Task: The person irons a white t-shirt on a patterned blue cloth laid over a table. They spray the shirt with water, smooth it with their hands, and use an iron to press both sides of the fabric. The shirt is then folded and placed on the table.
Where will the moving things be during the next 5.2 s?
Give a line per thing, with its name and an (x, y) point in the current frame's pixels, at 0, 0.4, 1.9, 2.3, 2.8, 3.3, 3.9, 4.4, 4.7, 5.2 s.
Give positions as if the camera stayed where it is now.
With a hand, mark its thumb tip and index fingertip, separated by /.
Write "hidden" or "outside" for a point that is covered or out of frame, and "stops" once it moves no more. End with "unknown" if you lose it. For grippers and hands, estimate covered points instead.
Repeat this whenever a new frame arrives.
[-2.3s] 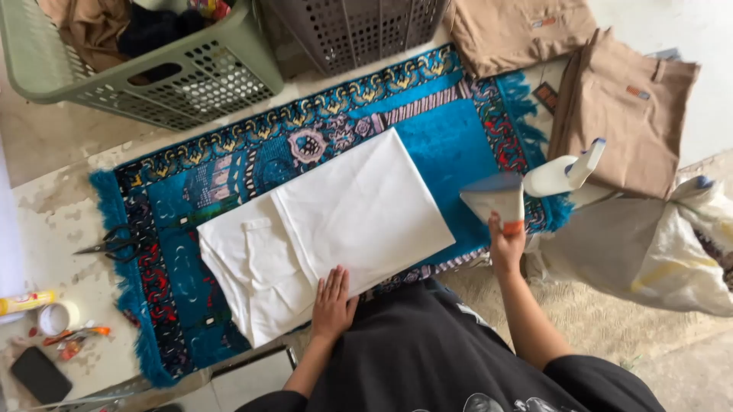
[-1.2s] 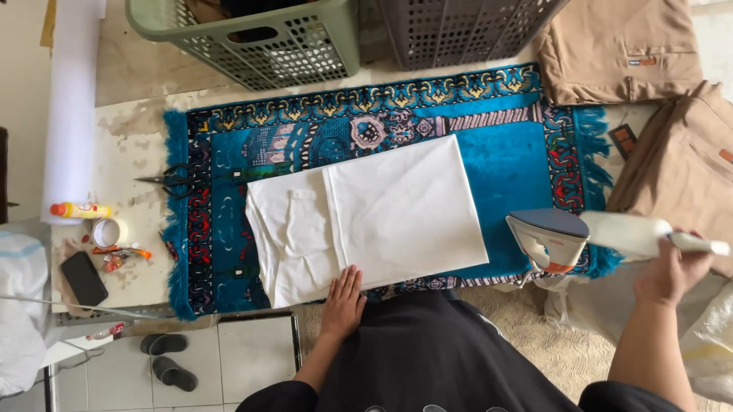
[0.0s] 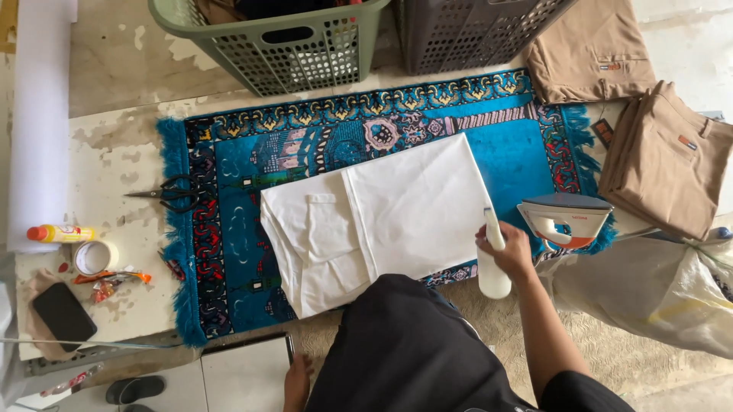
white and orange iron: (566, 221) (566, 221) (566, 221) (566, 221) (566, 221) (566, 221) (566, 221) (546, 216) (428, 248) (384, 252)
white spray bottle: (494, 257) (464, 247) (472, 259) (440, 255) (520, 327) (624, 216) (620, 204) stops
left hand: (295, 350)/(311, 354) (290, 398)/(313, 406) (249, 373)/(252, 380) (294, 361)/(303, 368) (320, 346)/(324, 355) (333, 320)/(328, 318) (376, 287)/(363, 279) (381, 284)/(373, 285) (377, 283)/(373, 283) (371, 288)/(373, 285)
right hand: (478, 241)/(480, 234) (439, 233)/(445, 217) (463, 241)/(466, 231) (419, 252)/(422, 230) (503, 310)/(503, 298) (639, 205)/(672, 200) (587, 260)/(590, 252) (550, 230)/(559, 225) (433, 245)/(440, 246) (381, 246)/(393, 250)

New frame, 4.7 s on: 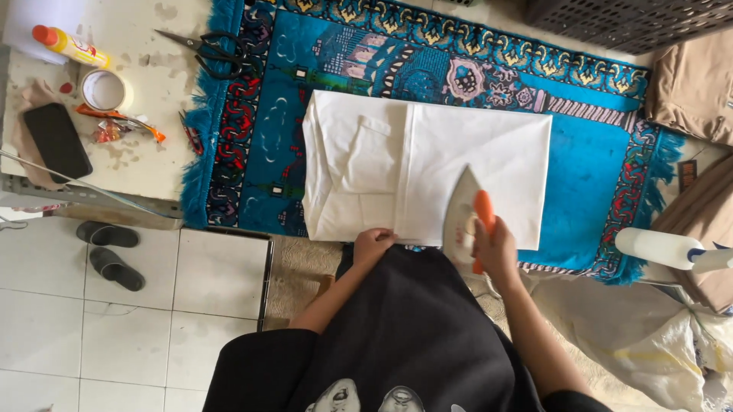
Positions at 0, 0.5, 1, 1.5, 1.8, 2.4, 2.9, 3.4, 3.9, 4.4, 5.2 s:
white and orange iron: (470, 222) (424, 208) (432, 139) (430, 131) (429, 180) (427, 198) (444, 161) (445, 221) (460, 131) (461, 239) (492, 194)
right hand: (478, 222)/(482, 225) (426, 202)/(433, 210) (435, 124)/(441, 132) (434, 117)/(438, 125) (432, 173)/(438, 186) (423, 192)/(438, 204) (444, 149)/(451, 163) (446, 223)/(453, 232) (462, 114)/(468, 126) (465, 236)/(472, 250) (492, 185)/(499, 201)

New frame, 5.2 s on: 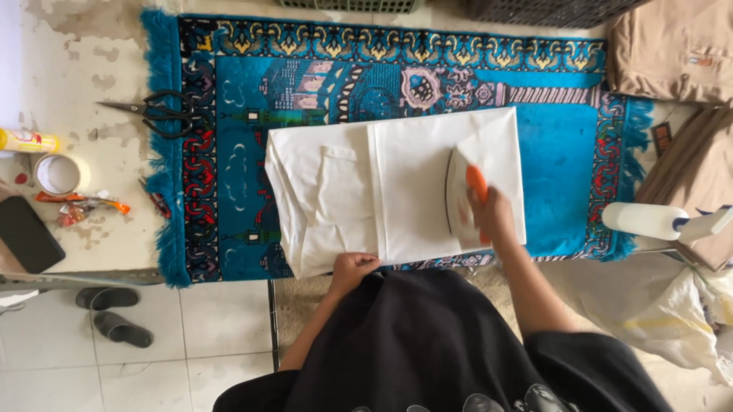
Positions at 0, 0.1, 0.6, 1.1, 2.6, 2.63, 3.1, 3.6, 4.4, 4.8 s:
white and orange iron: (470, 198) (476, 230) (484, 156) (516, 148) (391, 221) (392, 229) (489, 272) (599, 188) (597, 219) (597, 219)
left hand: (382, 260)/(377, 255) (382, 261)/(377, 257) (379, 260)/(376, 256) (378, 260)/(374, 256) (334, 268)/(339, 271) (334, 267)/(338, 270) (375, 248)/(375, 239) (399, 263)/(390, 234) (506, 216)/(485, 207) (541, 204)/(512, 189)
right hand: (467, 189)/(478, 203) (476, 223)/(486, 232) (488, 142)/(496, 156) (520, 129)/(528, 139) (382, 215)/(395, 221) (386, 225)/(399, 228) (494, 281)/(503, 271) (601, 204)/(611, 204) (530, 242)/(540, 244) (514, 220)/(513, 212)

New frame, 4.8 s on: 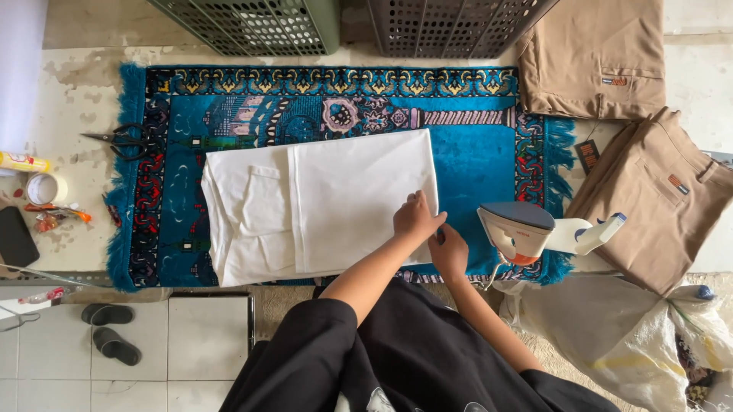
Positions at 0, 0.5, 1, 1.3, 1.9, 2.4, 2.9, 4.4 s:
white t-shirt: (321, 206) (315, 208) (273, 211) (265, 212) (263, 209) (246, 207) (246, 207) (329, 211)
left hand: (446, 214)/(423, 202) (410, 177)/(408, 179) (290, 177)/(297, 174) (216, 186)/(227, 181) (230, 183)/(216, 161) (246, 255)/(243, 227) (242, 188)/(230, 160) (325, 274)/(314, 270)
right hand: (434, 234)/(437, 226) (415, 241)/(419, 220) (308, 257)/(306, 238) (236, 253)/(234, 237) (214, 298)/(214, 284) (290, 242)/(302, 217) (282, 182)/(301, 159) (392, 195)/(407, 185)

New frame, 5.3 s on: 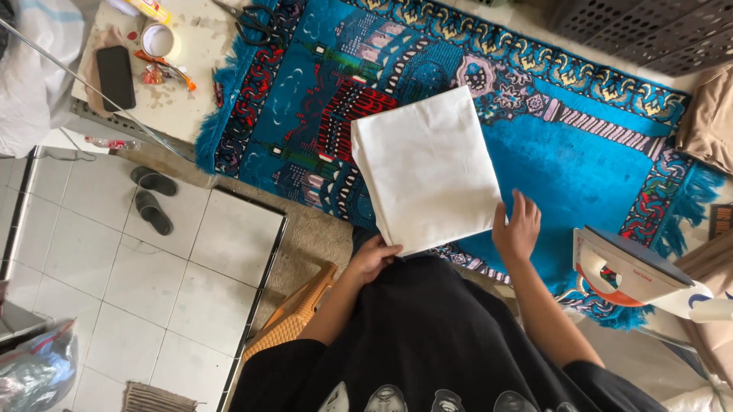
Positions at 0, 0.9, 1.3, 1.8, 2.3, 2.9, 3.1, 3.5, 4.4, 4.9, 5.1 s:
white t-shirt: (427, 172) (434, 168) (447, 131) (455, 145) (451, 140) stops
white spray bottle: (699, 303) (699, 303) (699, 303) (699, 303) (699, 303) (699, 303) (699, 303) (699, 303) (699, 303) (691, 288) (697, 292)
left hand: (407, 245)/(397, 235) (389, 207)/(388, 190) (377, 158)/(375, 132) (391, 194)/(374, 180) (392, 181)/(385, 156) (465, 113)/(483, 87) (451, 103)/(453, 75) (439, 98)/(443, 71) (369, 205)/(368, 180) (370, 203)/(365, 179) (373, 189)/(369, 183)
right hand: (502, 204)/(514, 191) (486, 156)/(489, 151) (520, 108)/(531, 81) (474, 200)/(502, 177) (472, 201)/(495, 178) (481, 111)/(504, 84) (495, 113)/(517, 93) (493, 120)/(521, 95) (614, 304)/(672, 321) (679, 288)/(731, 282) (692, 286)/(729, 284)

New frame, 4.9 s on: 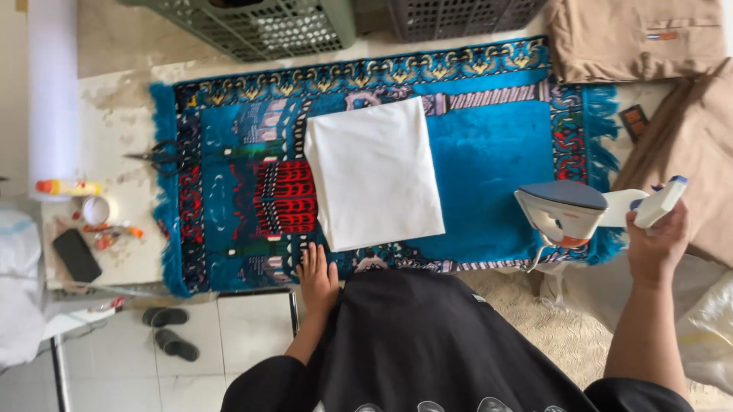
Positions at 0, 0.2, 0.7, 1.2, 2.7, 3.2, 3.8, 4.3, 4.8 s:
white spray bottle: (639, 207) (646, 208) (576, 351) (408, 296) (362, 313) (388, 301) (358, 246) (338, 240) (367, 295)
left hand: (333, 262)/(320, 243) (328, 251)/(323, 247) (341, 244)/(340, 248) (329, 251)/(331, 251) (243, 253)/(264, 283) (247, 252)/(267, 282) (244, 254)/(265, 284) (244, 253)/(263, 283) (244, 254)/(259, 284)
right hand: (629, 212)/(667, 188) (638, 206)/(665, 190) (585, 337)/(600, 331) (391, 284)/(405, 267) (351, 294)/(361, 284) (383, 281)/(391, 274) (345, 231)/(353, 224) (322, 229)/(332, 219) (354, 283)/(362, 273)

